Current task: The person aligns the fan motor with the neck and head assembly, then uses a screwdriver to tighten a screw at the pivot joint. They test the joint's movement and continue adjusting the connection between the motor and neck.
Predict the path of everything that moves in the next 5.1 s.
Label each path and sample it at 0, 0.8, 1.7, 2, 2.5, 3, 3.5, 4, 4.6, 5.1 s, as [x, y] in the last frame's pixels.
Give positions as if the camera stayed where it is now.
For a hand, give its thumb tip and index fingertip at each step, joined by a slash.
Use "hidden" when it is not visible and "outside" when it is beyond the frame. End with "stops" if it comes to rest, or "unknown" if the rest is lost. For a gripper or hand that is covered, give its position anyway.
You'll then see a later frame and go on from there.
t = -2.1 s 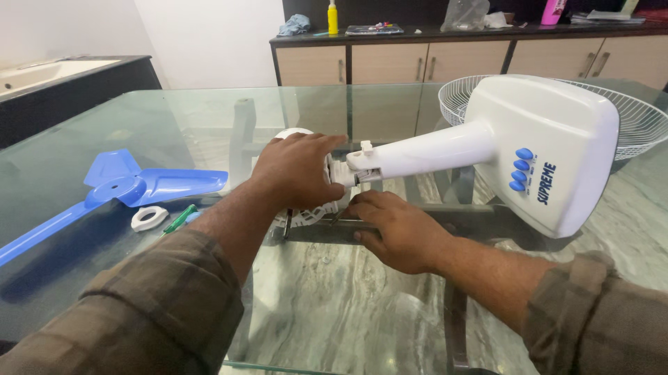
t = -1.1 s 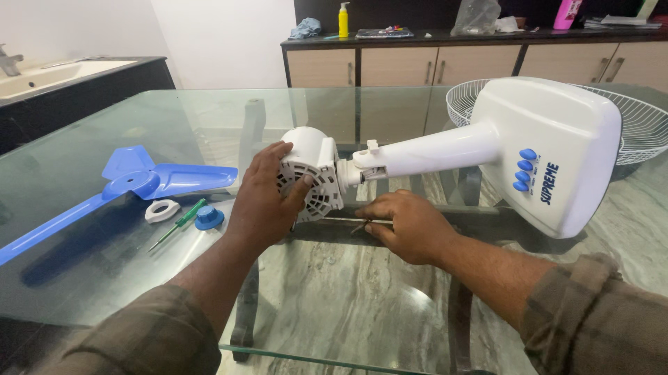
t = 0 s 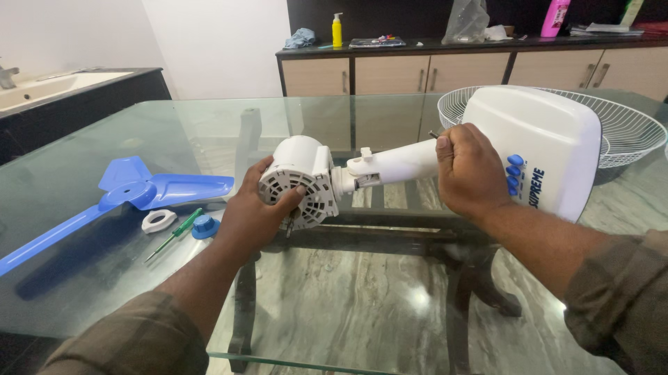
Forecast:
metal pivot bolt: [434, 135] [420, 149] [426, 145] [428, 139] [423, 133] [420, 124] [421, 129] [424, 134] [424, 141] [424, 155]
left hand: [300, 192]/[268, 161] [307, 234]/[279, 150] [308, 207]/[290, 136] [306, 200]/[294, 130] [312, 178]/[289, 124] [301, 167]/[276, 120] [292, 150]/[272, 142] [299, 175]/[265, 137] [299, 174]/[244, 132] [319, 209]/[243, 159]
right hand: [432, 139]/[440, 145] [423, 183]/[428, 147] [427, 178]/[431, 140] [429, 176]/[433, 140] [429, 172]/[438, 142] [420, 177]/[430, 130] [421, 177]/[429, 135] [417, 177]/[432, 137] [422, 185]/[429, 140] [427, 181]/[430, 141]

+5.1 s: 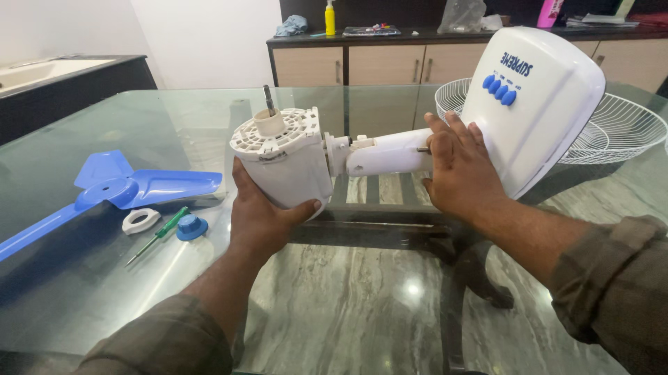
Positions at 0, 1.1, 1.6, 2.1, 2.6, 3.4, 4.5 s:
metal pivot bolt: [424, 149] [371, 187] [372, 195] [359, 215] [361, 184] stops
left hand: [314, 206]/[234, 152] [316, 201]/[225, 144] [343, 224]/[336, 193] [367, 221]/[356, 214] [357, 219]/[362, 191] [359, 221]/[358, 182] [313, 186]/[264, 147]
right hand: [426, 176]/[431, 135] [375, 192]/[372, 204] [371, 203]/[373, 199] [366, 205]/[361, 207] [365, 198]/[363, 193] [361, 187]/[356, 194] [360, 188]/[360, 184]

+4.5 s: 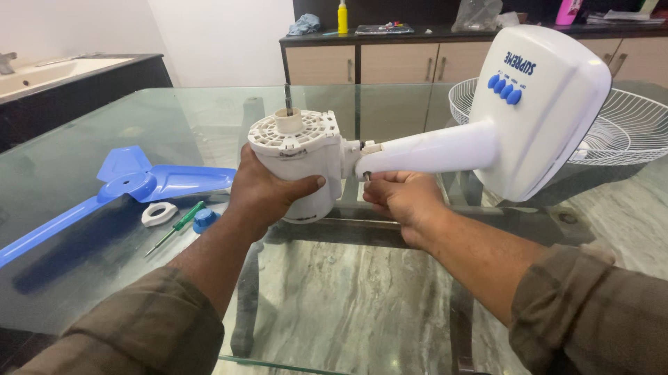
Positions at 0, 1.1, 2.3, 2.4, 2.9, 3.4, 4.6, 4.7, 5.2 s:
white table fan body (motor, neck and base): [430, 150] [429, 146] [423, 146] [426, 146] [429, 157] [432, 154] [440, 151] stops
metal pivot bolt: [368, 178] [396, 182] hidden hidden hidden hidden [383, 143] [383, 144] [382, 133]
left hand: [321, 181]/[273, 143] [321, 181]/[266, 146] [312, 186]/[268, 153] [310, 178]/[272, 153] [301, 153]/[297, 182] [301, 157]/[294, 184] [315, 181]/[276, 159] stops
right hand: [367, 184]/[367, 180] [397, 183]/[395, 180] [510, 136]/[562, 136] [517, 126]/[570, 127] [518, 98]/[580, 91] [520, 92]/[588, 78] [384, 194]/[388, 142] [383, 195]/[385, 144] [384, 185]/[387, 137]

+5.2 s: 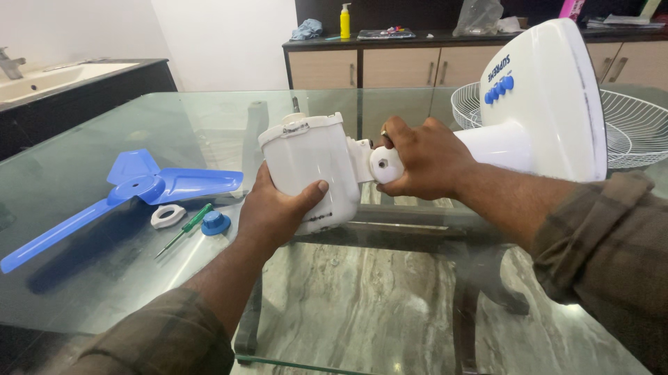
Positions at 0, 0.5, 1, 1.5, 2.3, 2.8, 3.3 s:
metal pivot bolt: [386, 138] [386, 132] [420, 124] [389, 153] [381, 157] stops
right hand: [388, 190]/[391, 142] [384, 194]/[389, 137] [412, 130]/[423, 132] [394, 156]/[396, 146] [383, 157]/[382, 148] [387, 158]/[397, 159] [385, 168]/[393, 164]

